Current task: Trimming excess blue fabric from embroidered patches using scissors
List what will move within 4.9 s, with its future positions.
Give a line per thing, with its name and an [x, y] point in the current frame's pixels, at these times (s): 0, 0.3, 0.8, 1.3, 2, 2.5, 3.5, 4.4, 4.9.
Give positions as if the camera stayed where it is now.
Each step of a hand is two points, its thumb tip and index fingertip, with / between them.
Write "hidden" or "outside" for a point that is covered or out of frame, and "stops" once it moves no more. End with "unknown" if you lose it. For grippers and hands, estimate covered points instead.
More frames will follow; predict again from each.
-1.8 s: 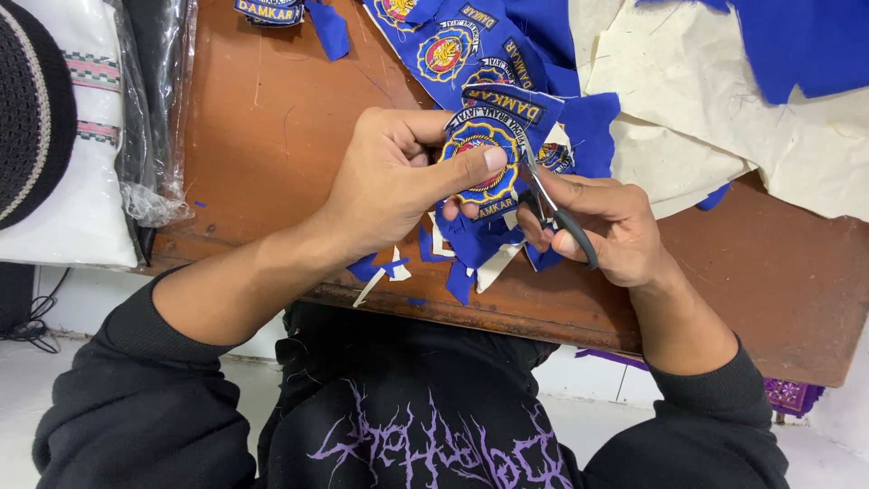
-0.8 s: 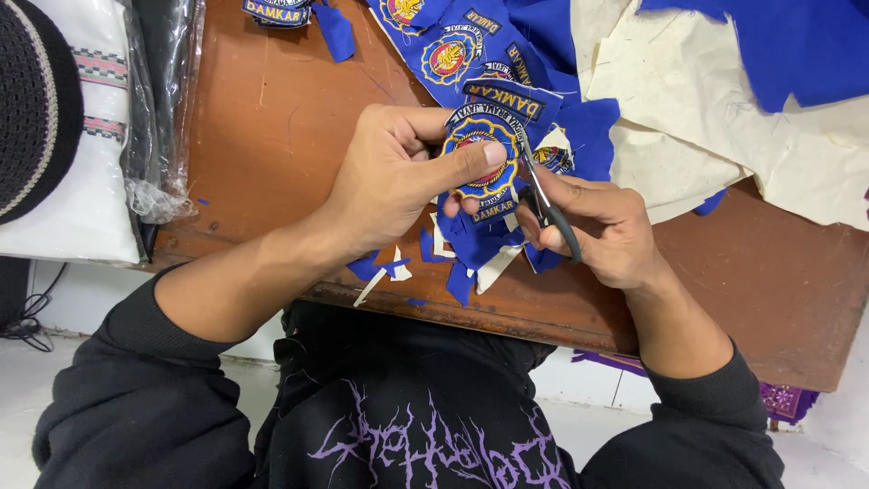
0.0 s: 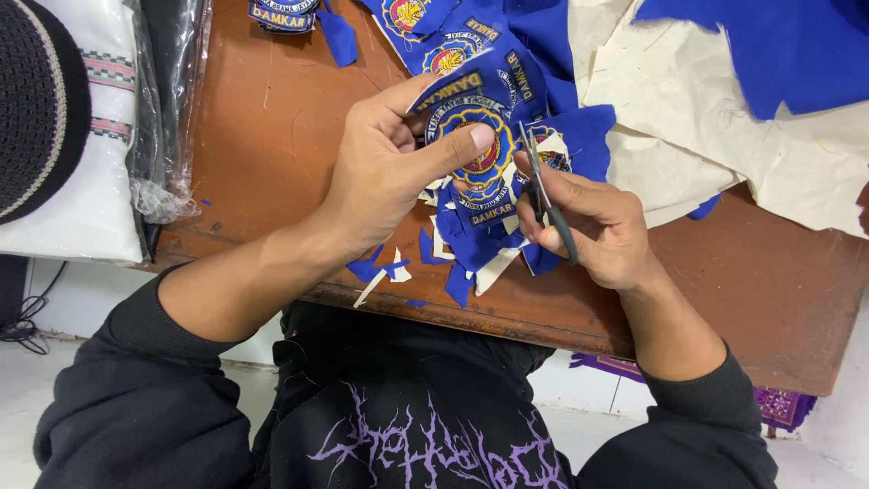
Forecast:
black-handled scissors: [542, 190] [535, 201] [535, 200] [534, 199] [550, 160] [578, 117] [602, 114] [602, 113] [596, 123]
embroidered blue DAMKAR patch: [470, 129] [480, 148] [487, 170] [491, 173] [489, 167] [503, 186] [506, 196] [501, 189] [509, 213]
left hand: [489, 133]/[493, 95] [499, 153]/[493, 141] [510, 176]/[504, 164] [514, 180]/[509, 171] [507, 170]/[511, 148] [525, 196]/[529, 177] [533, 204]/[532, 190] [518, 175]/[515, 182] [525, 212]/[520, 203]
right hand: [536, 236]/[526, 160] [533, 234]/[525, 166] [528, 234]/[524, 169] [529, 235]/[524, 168] [540, 196]/[588, 171] [559, 187]/[546, 173] [541, 195]/[541, 182] [546, 186]/[542, 183] [534, 191]/[540, 182]

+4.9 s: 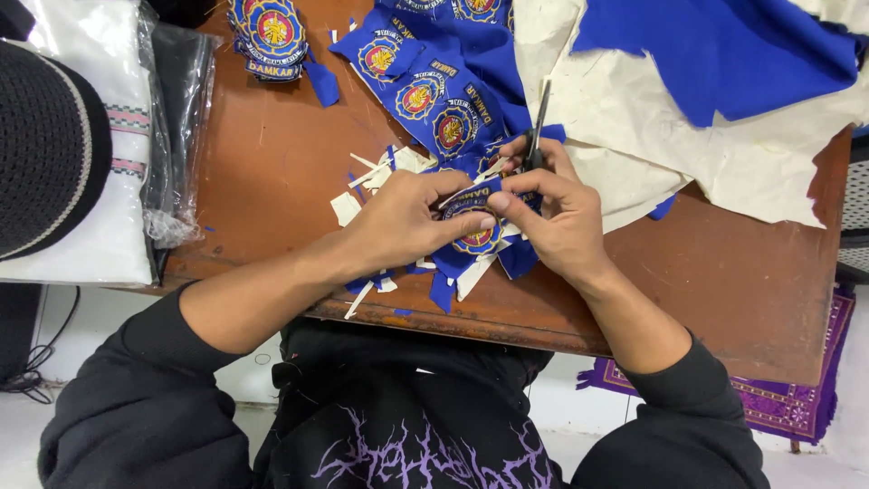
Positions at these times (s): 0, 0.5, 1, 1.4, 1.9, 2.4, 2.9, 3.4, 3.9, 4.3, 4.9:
black-handled scissors: [536, 136] [548, 122] [543, 134] [536, 137] [542, 141] [538, 141] [511, 144] [497, 173] [483, 205] stops
embroidered blue DAMKAR patch: [472, 217] [475, 204] [473, 203] [463, 199] [468, 204] [466, 205] [435, 158] [428, 157] [429, 159] [436, 173] [426, 162]
left hand: [484, 215]/[480, 208] [482, 201]/[480, 195] [474, 192]/[473, 195] [490, 214]/[487, 193] [483, 210]/[488, 207] [485, 220]/[489, 214] [456, 158]/[451, 161] [448, 155]/[453, 142] [445, 149]/[443, 175] [462, 172]/[458, 166] [449, 156]/[446, 154]
right hand: [492, 197]/[497, 189] [492, 201]/[513, 177] [514, 181]/[508, 187] [509, 184]/[503, 187] [503, 185]/[508, 188] [502, 185]/[504, 193] [511, 185]/[513, 127] [481, 229]/[488, 158] [475, 246]/[471, 180] [474, 243]/[473, 180] [476, 239]/[470, 180]

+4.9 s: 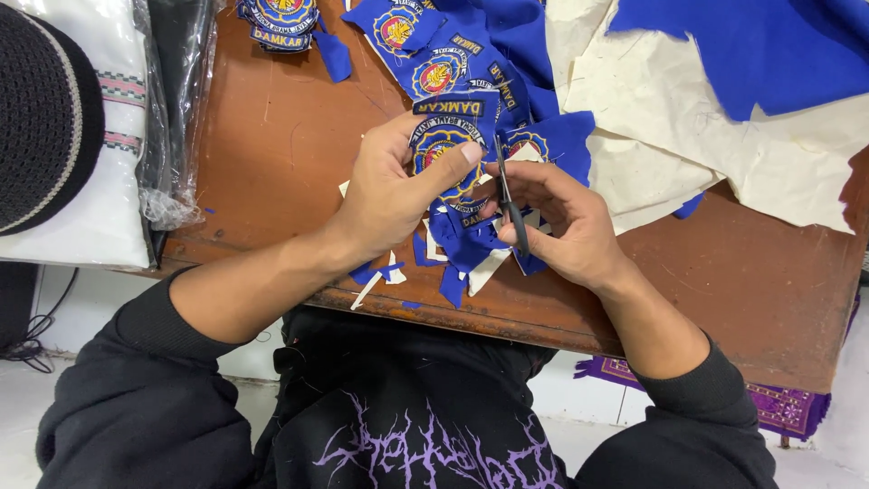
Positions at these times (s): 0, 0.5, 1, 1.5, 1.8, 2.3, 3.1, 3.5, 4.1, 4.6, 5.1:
embroidered blue DAMKAR patch: [448, 148] [446, 151] [437, 152] [447, 150] [447, 154] [459, 165] stops
left hand: [475, 143]/[471, 141] [480, 154]/[472, 148] [472, 153]/[464, 159] [471, 148]/[474, 157] [483, 152]/[477, 156] [490, 172]/[487, 150] [487, 160]/[480, 165] [488, 160]/[480, 165] [485, 159]/[482, 162] [486, 160]/[479, 167] [482, 159]/[487, 140]
right hand: [497, 234]/[493, 169] [501, 235]/[495, 168] [500, 233]/[494, 164] [500, 235]/[494, 164] [504, 233]/[502, 162] [504, 242]/[494, 177] [502, 242]/[480, 204] [500, 237]/[511, 244] [505, 242]/[479, 213] [500, 239]/[504, 242] [508, 239]/[484, 220]

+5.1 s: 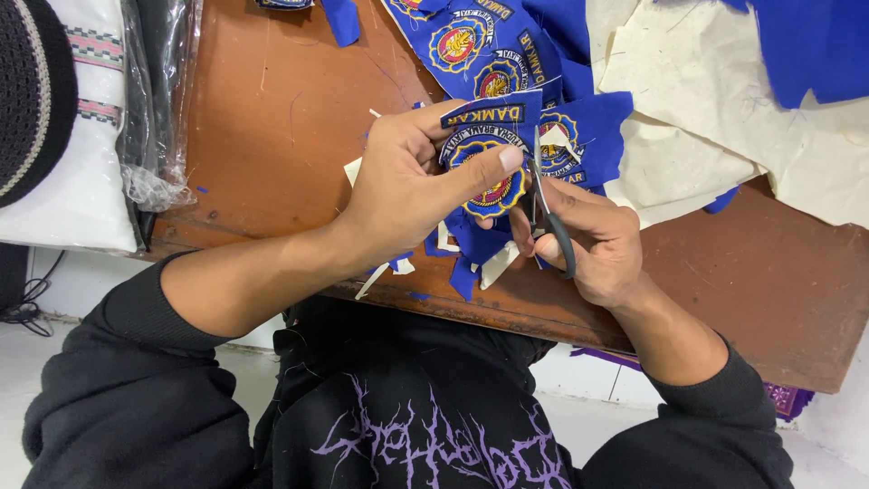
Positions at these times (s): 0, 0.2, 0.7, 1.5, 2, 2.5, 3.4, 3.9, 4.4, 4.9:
left hand: [516, 153]/[522, 129] [517, 153]/[519, 132] [516, 150]/[508, 160] [515, 150]/[503, 165] [515, 153]/[508, 165] [518, 157]/[517, 158] [521, 158]/[512, 167] [521, 154]/[524, 152] stops
right hand: [538, 243]/[508, 217] [536, 244]/[515, 230] [538, 245]/[508, 219] [537, 246]/[510, 192] [535, 246]/[515, 232] [532, 247]/[517, 232] [536, 243]/[506, 196] [542, 244]/[506, 191] [551, 246]/[509, 188] [546, 244]/[507, 205]

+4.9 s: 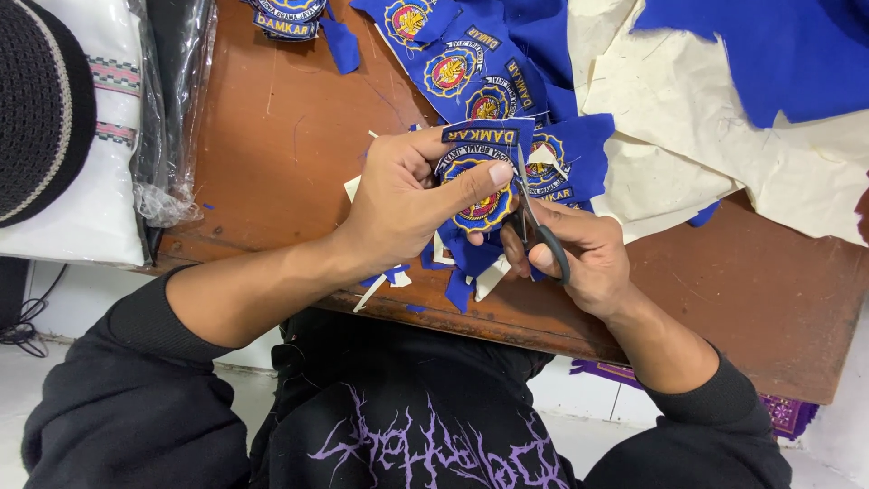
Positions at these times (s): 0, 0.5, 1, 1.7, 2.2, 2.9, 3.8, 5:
left hand: [505, 167]/[508, 166] [501, 166]/[506, 167] [500, 163]/[500, 169] [501, 164]/[510, 155] [498, 167]/[508, 153] [498, 168]/[508, 165] [499, 175]/[492, 188] [500, 176]/[495, 180]

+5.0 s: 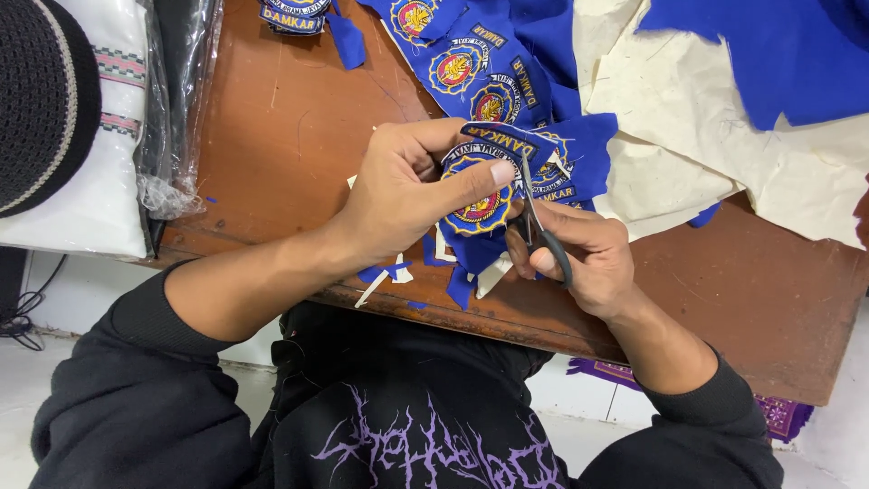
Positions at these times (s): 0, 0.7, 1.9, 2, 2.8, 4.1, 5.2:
left hand: [506, 171]/[501, 175] [505, 173]/[506, 180] [503, 173]/[462, 198] [503, 173]/[436, 197] [506, 178]/[478, 200] [504, 182]/[433, 201] [505, 188]/[445, 206]

